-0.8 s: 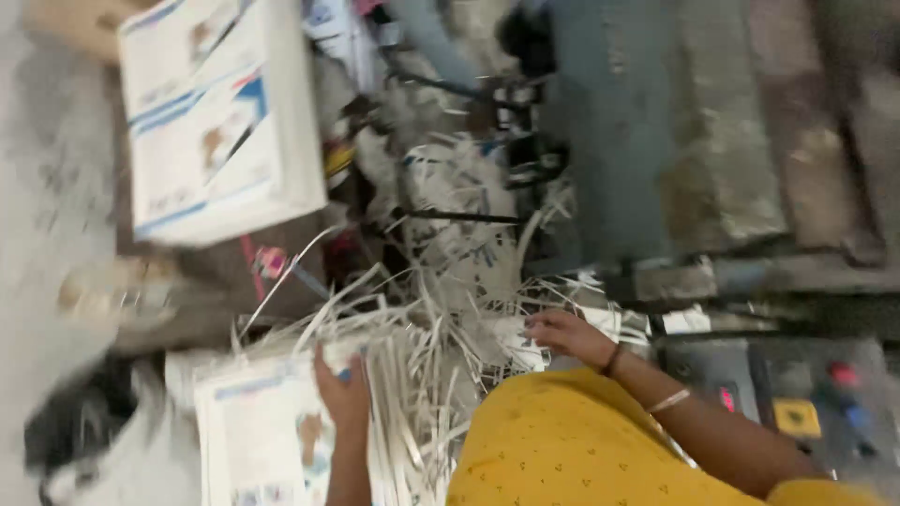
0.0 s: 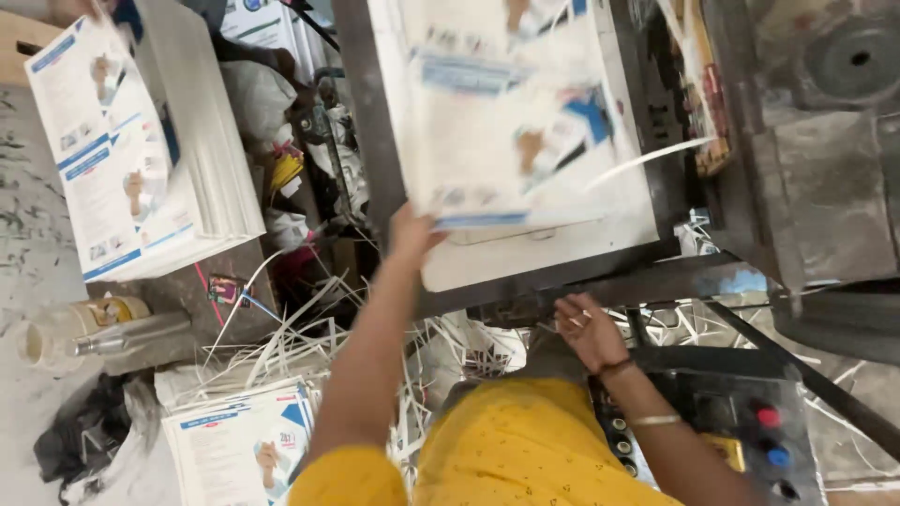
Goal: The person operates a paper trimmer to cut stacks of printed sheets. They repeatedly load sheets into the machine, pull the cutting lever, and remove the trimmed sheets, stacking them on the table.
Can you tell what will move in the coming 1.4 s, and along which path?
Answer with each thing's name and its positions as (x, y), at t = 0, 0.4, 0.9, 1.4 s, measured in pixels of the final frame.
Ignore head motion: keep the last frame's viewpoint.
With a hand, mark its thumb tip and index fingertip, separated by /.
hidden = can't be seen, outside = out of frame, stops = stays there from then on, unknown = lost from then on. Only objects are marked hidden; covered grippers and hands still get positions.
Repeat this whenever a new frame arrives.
printed sheet with blue and white brochure design: (499, 77) (342, 395) (307, 456) (377, 423)
left hand: (427, 217)/(415, 201) outside outside outside
right hand: (578, 300)/(561, 301) (467, 306)/(459, 311) (343, 349)/(339, 339) (499, 281)/(500, 300)

